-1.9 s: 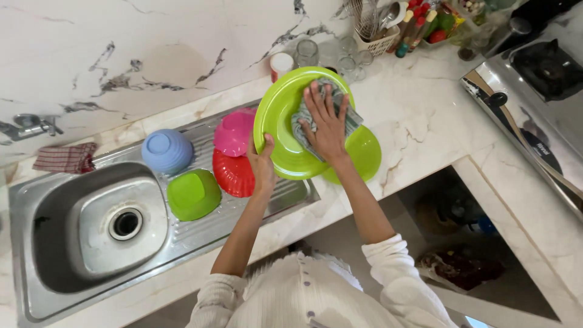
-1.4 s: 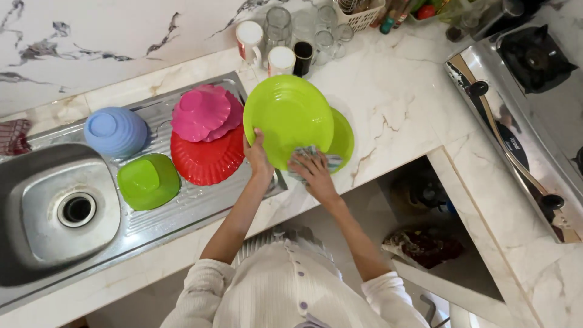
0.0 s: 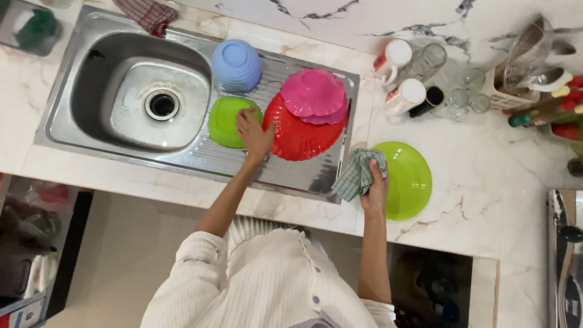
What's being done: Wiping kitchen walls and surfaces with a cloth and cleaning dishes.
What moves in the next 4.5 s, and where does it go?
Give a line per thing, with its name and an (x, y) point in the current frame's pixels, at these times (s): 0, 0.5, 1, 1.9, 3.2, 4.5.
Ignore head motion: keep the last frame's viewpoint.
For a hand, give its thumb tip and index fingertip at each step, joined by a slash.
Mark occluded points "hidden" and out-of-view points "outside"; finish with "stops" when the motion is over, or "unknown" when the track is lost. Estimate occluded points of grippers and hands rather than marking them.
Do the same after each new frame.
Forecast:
grey-green checked cloth: (361, 173) (328, 158) (333, 164) (276, 82) (200, 121) (214, 85)
pink scalloped bowl: (313, 92) (312, 94) (311, 93) (267, 111) (195, 83) (189, 88)
left hand: (276, 124)/(256, 109) (297, 93)/(274, 92) (294, 100)/(275, 97) (259, 96)/(263, 93) (157, 76)/(182, 67) (165, 89)/(186, 83)
right hand: (373, 161)/(376, 151) (344, 144)/(338, 140) (351, 151)/(348, 148) (260, 70)/(274, 53) (198, 122)/(199, 94) (192, 110)/(189, 73)

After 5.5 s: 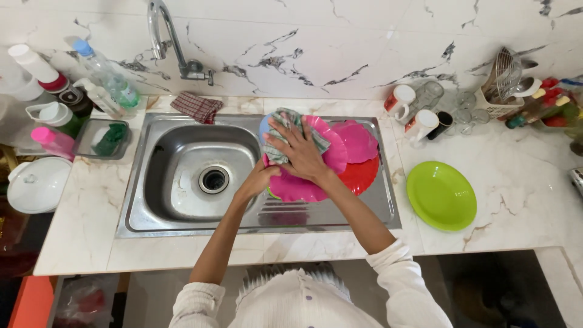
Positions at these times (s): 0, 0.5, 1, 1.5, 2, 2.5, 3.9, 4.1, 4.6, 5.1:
grey-green checked cloth: (291, 135) (308, 115) (302, 128) (301, 148) (307, 150) (314, 132) (297, 171) (328, 153) (325, 133) (349, 143)
pink scalloped bowl: (305, 159) (294, 155) (314, 169) (308, 132) (286, 125) (307, 142) (299, 126) (288, 137) (298, 146) (312, 142)
left hand: (279, 172)/(283, 155) (277, 167)/(277, 144) (298, 173)/(295, 145) (289, 149)/(282, 128) (274, 155)/(263, 132) (284, 167)/(280, 138) (252, 143)/(270, 131) (252, 142)/(260, 123) (282, 153)/(285, 143) (291, 147)/(295, 140)
right hand: (276, 162)/(267, 134) (284, 135)/(293, 105) (287, 131)/(302, 112) (291, 156)/(305, 125) (292, 163)/(303, 137) (289, 146)/(301, 114) (300, 177)/(278, 161) (312, 169)/(319, 139) (308, 149)/(322, 119) (338, 144)/(349, 136)

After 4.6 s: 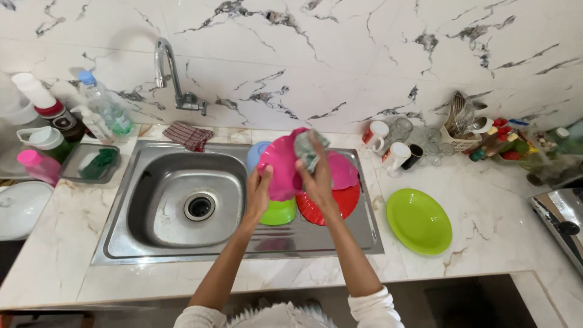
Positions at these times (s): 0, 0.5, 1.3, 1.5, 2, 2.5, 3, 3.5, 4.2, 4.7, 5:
grey-green checked cloth: (310, 149) (331, 163) (461, 259) (471, 257) (441, 213) (379, 201) (350, 162) (299, 145) (281, 154) (258, 151) (272, 142)
pink scalloped bowl: (284, 165) (296, 162) (409, 228) (408, 230) (414, 237) stops
pink scalloped bowl: (339, 170) (339, 170) (339, 170) (339, 170) (339, 170) (336, 178) (329, 153) (282, 161) (250, 142) (243, 157) (255, 176)
left hand: (270, 169)/(273, 162) (278, 164)/(282, 159) (406, 241)/(417, 241) (408, 245)/(418, 243) (403, 252)/(410, 233) (329, 183)/(308, 184) (327, 169)/(327, 167) (281, 164)/(280, 165) (227, 151)/(235, 147) (229, 169)/(237, 165) (230, 171)/(240, 169)
right hand: (295, 163)/(307, 138) (320, 162)/(331, 157) (455, 249)/(458, 247) (468, 248)/(473, 245) (439, 206)/(439, 200) (377, 193)/(374, 190) (344, 167)/(356, 146) (294, 144)/(297, 129) (280, 146)/(287, 140) (250, 154)/(259, 136) (265, 136)/(276, 129)

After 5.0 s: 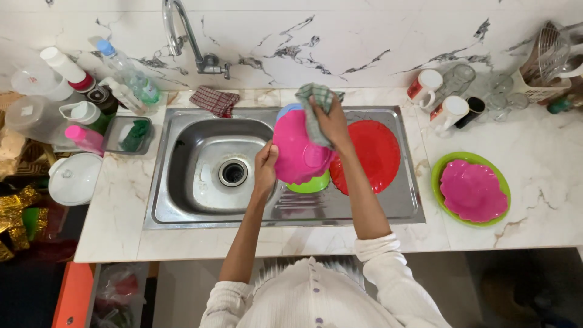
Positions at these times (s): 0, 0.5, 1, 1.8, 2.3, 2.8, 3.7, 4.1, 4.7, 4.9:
grey-green checked cloth: (318, 108) (319, 135) (325, 145) (324, 134) (312, 135) (328, 131) (356, 126) (398, 159) (564, 241) (570, 236)
pink scalloped bowl: (302, 148) (294, 128) (297, 144) (301, 151) (313, 159) (309, 142) (331, 147) (412, 133) (472, 195) (465, 193)
left hand: (276, 144)/(286, 140) (268, 134)/(270, 128) (282, 159)/(283, 148) (285, 174)/(283, 149) (292, 177)/(295, 164) (297, 169)/(295, 155) (313, 167)/(313, 154) (384, 156)/(378, 133) (458, 189)/(459, 182) (449, 193)/(439, 175)
right hand: (311, 103)/(320, 92) (312, 147)/(317, 126) (326, 162)/(319, 127) (316, 158)/(306, 128) (297, 151)/(304, 120) (314, 143)/(319, 114) (353, 143)/(339, 113) (384, 176)/(402, 146) (547, 232)/(558, 222) (553, 227)/(562, 221)

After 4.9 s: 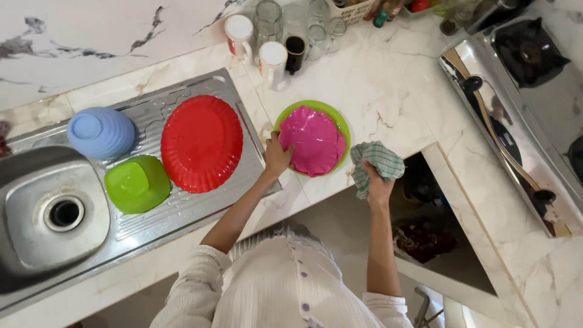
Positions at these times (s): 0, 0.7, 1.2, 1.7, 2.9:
grey-green checked cloth: (375, 165) (287, 142) (182, 166) (176, 171) outside
pink scalloped bowl: (310, 139) (327, 138) stops
square green bowl: (138, 184) (143, 176) (154, 173) (156, 171) (73, 205)
left hand: (292, 146)/(278, 130) (171, 166)/(130, 168) (131, 182)/(122, 193) (118, 182)/(121, 182) (8, 225)/(15, 214)
right hand: (363, 161)/(369, 152) (277, 142)/(277, 130) (172, 170)/(170, 164) (168, 173)/(165, 166) outside

